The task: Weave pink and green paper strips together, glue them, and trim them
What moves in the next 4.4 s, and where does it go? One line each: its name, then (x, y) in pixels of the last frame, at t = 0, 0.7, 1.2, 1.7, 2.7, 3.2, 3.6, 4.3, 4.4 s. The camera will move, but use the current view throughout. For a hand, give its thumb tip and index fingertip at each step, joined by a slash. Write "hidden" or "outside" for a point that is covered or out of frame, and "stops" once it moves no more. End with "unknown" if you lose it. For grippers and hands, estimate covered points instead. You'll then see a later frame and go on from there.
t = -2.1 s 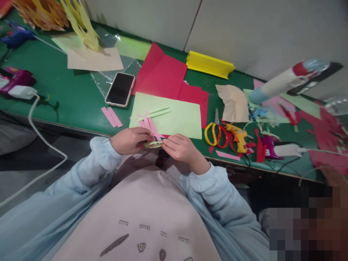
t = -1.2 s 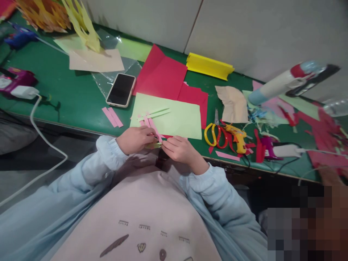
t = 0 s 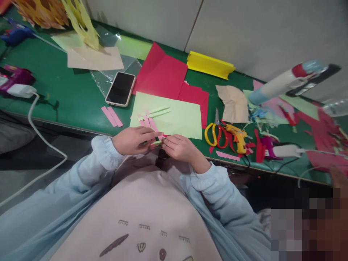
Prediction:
left hand: (149, 142)/(161, 133) (145, 141)/(154, 145) (143, 119)/(150, 111) (152, 126)/(160, 124) (159, 136)/(160, 137) (156, 137)/(161, 137) (152, 137)/(161, 138) (157, 136)/(161, 137) (157, 136)/(160, 137)

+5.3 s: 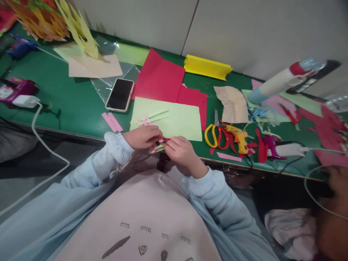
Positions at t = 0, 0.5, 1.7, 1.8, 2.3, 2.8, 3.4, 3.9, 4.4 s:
right hand: (165, 145)/(169, 150) (166, 144)/(168, 146) (164, 149)/(165, 147) (164, 149)/(166, 148) (167, 151)/(164, 149) stops

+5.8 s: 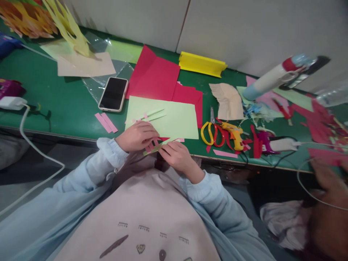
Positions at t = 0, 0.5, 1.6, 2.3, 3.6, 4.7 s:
woven pink and green paper strips: (144, 121) (144, 123) (144, 124) (145, 130) (143, 129) (144, 127)
light green paper strip: (160, 145) (160, 145) (158, 144) (157, 142) (156, 141) (155, 140)
left hand: (154, 138)/(160, 137) (154, 143)/(160, 142) (154, 138)/(160, 136) (147, 150)/(145, 144) (140, 149)/(143, 141) (136, 146)/(142, 137)
right hand: (162, 151)/(160, 150) (162, 151)/(160, 150) (161, 148)/(159, 147) (158, 145)/(158, 140) (159, 142)/(157, 140) (156, 142)/(155, 140)

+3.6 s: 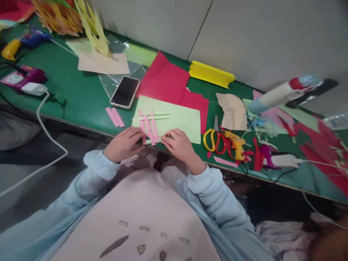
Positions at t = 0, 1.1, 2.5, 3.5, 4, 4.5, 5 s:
light green paper strip: (159, 140) (159, 138) (157, 135) (158, 134) (157, 134) (158, 132) (156, 129)
left hand: (144, 145)/(147, 138) (140, 142)/(147, 135) (141, 136)/(144, 127) (139, 133)/(144, 133) (131, 115)/(142, 106) (142, 111)/(151, 103) (143, 109)/(153, 101)
right hand: (162, 141)/(160, 140) (159, 141)/(159, 139) (156, 135)/(157, 133) (159, 135)/(160, 136) (159, 134)/(159, 134) (160, 134)/(160, 136) (159, 129)/(160, 134)

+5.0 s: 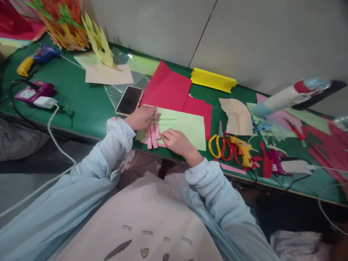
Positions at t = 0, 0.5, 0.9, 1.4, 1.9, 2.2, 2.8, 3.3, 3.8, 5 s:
left hand: (148, 117)/(156, 109) (148, 116)/(157, 106) (148, 117)/(158, 113) (144, 119)/(152, 114) (144, 125)/(154, 121) (140, 127)/(151, 121) (145, 148)/(154, 142) (140, 140)/(150, 135) (140, 140)/(151, 136) (141, 138)/(152, 129)
right hand: (164, 137)/(165, 141) (163, 137)/(164, 141) (163, 136)/(164, 139) (164, 134)/(164, 139) (161, 132)/(162, 136) (163, 132)/(162, 132) (160, 133)/(159, 132) (162, 132)/(162, 132) (168, 132)/(167, 130) (170, 129)/(168, 131)

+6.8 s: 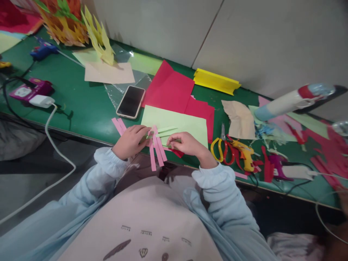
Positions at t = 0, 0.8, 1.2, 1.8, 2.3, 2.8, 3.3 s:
left hand: (148, 139)/(152, 130) (151, 146)/(154, 134) (148, 139)/(153, 132) (148, 138)/(154, 134) (145, 145)/(151, 145) (146, 146)/(152, 145) (148, 146)/(154, 143)
right hand: (174, 144)/(168, 147) (177, 143)/(170, 145) (173, 142)/(169, 141) (167, 143)/(164, 142) (166, 142)/(167, 140) (163, 141)/(164, 139) (161, 141)/(162, 137)

